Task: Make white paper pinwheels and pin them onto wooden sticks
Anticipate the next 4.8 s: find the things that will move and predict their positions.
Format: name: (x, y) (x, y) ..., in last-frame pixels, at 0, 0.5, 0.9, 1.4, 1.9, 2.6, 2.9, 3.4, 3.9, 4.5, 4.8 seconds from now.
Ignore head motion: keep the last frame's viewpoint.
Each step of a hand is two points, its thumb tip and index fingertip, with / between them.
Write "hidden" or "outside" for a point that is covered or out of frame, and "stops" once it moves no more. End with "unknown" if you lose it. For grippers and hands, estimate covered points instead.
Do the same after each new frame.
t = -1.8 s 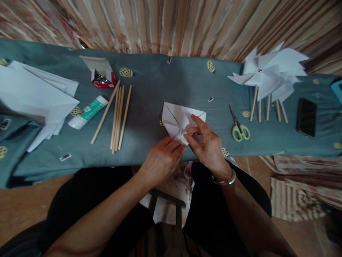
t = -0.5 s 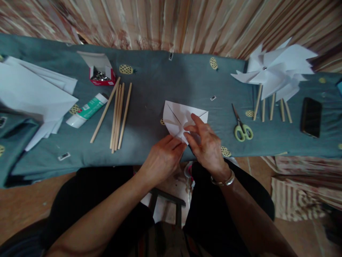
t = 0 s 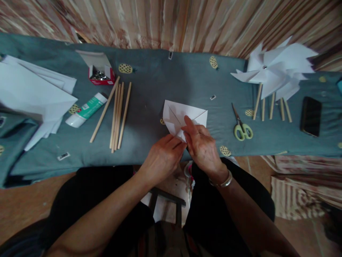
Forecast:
white paper pinwheel without a stick: (182, 126) (182, 126) (183, 125) (181, 124) (182, 126) (186, 128) (186, 127) (186, 128) (180, 136) (174, 135) (172, 133)
left hand: (183, 150)/(185, 149) (183, 150)/(183, 148) (183, 150)/(183, 148) (182, 149)/(178, 152) (182, 151)/(180, 151) (181, 149)/(182, 147) (176, 148)/(178, 145) (177, 153)/(183, 143) (182, 170)/(189, 159) (161, 155)/(167, 151) (167, 155)/(171, 153)
right hand: (186, 136)/(184, 114) (186, 140)/(180, 121) (189, 137)/(184, 117) (183, 141)/(175, 124) (185, 144)/(177, 126) (207, 117)/(209, 98) (210, 116)/(213, 98) (210, 122)/(211, 105) (210, 135)/(211, 118) (199, 149)/(190, 135) (189, 143)/(177, 136)

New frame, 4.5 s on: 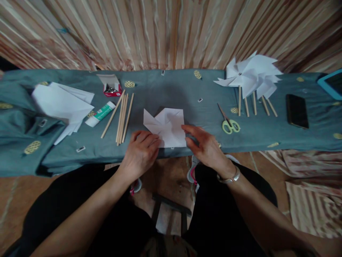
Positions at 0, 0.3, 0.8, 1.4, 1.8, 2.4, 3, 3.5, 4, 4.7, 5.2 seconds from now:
left hand: (157, 146)/(163, 144) (162, 147)/(166, 146) (161, 146)/(164, 146) (160, 146)/(164, 145) (161, 147)/(164, 147) stops
right hand: (188, 139)/(180, 128) (180, 136)/(170, 131) (180, 132)/(167, 125) (181, 141)/(176, 119) (176, 140)/(170, 120) (171, 133)/(172, 120) (171, 133)/(172, 117) (170, 133)/(171, 117) (170, 132)/(167, 115) (170, 136)/(159, 121) (167, 142)/(159, 129)

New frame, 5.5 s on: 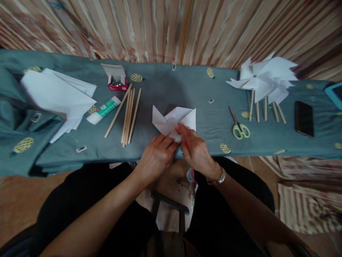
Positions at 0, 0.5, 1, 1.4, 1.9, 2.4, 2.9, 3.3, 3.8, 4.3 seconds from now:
white paper pinwheel without a stick: (175, 126) (176, 126) (176, 125) (171, 126) (171, 128) (176, 132) (176, 132) (175, 133) (173, 133) (172, 133)
left hand: (175, 149)/(176, 148) (175, 148)/(177, 144) (169, 146)/(173, 140) (159, 139)/(164, 137) (174, 152)/(173, 145) (176, 155)/(177, 151) (175, 153)/(176, 152) (176, 155)/(177, 154) (175, 156)/(175, 156) (175, 156)/(174, 156)
right hand: (183, 140)/(175, 124) (193, 117)/(194, 99) (192, 115)/(192, 96) (193, 121)/(196, 102) (193, 132)/(197, 111) (199, 139)/(202, 120) (210, 141)/(199, 136) (196, 147)/(184, 142) (186, 148)/(173, 142) (182, 145)/(173, 138)

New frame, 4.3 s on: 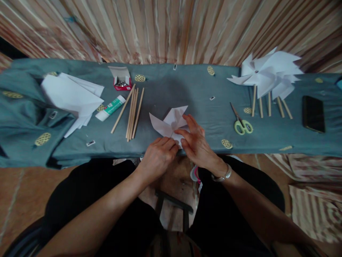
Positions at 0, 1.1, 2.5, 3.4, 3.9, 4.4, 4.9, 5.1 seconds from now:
right hand: (182, 140)/(174, 134) (210, 134)/(201, 123) (187, 132)/(186, 133) (178, 129)/(176, 131) (178, 130)/(177, 131) (179, 129)/(176, 128) (179, 132)/(174, 132) (180, 137)/(170, 130)

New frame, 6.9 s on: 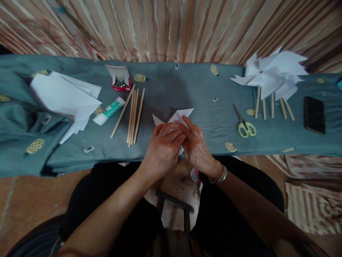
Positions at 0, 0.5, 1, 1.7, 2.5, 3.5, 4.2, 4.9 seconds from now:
white paper pinwheel without a stick: (174, 129) (175, 128) (178, 130) (184, 134) (183, 132) stops
left hand: (182, 140)/(187, 139) (184, 123)/(192, 122) (169, 113)/(178, 110) (171, 117)/(178, 114) (173, 128)/(181, 127) (176, 136)/(184, 136) (181, 135)/(184, 139) (176, 126)/(181, 123)
right hand: (179, 140)/(168, 126) (181, 140)/(169, 132) (188, 139)/(177, 129) (193, 129)/(195, 132) (193, 141)/(181, 134) (195, 136)/(183, 129) (187, 139)/(176, 131) (196, 133)/(185, 128)

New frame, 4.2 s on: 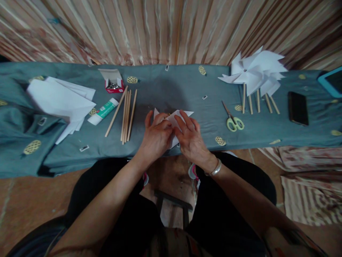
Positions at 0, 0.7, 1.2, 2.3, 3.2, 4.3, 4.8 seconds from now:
white paper pinwheel without a stick: (173, 128) (173, 127) (173, 127) (174, 126) (180, 110) (177, 103) (171, 100)
left hand: (172, 132)/(175, 136) (166, 123)/(171, 120) (164, 121)/(170, 119) (150, 120)/(146, 99) (163, 112)/(166, 108) (181, 122)/(179, 117) (173, 106)/(162, 92)
right hand: (178, 135)/(167, 129) (185, 129)/(176, 125) (183, 128)/(180, 125) (184, 127)/(189, 111) (199, 108)/(203, 98) (187, 107)/(189, 90) (181, 105)/(184, 87)

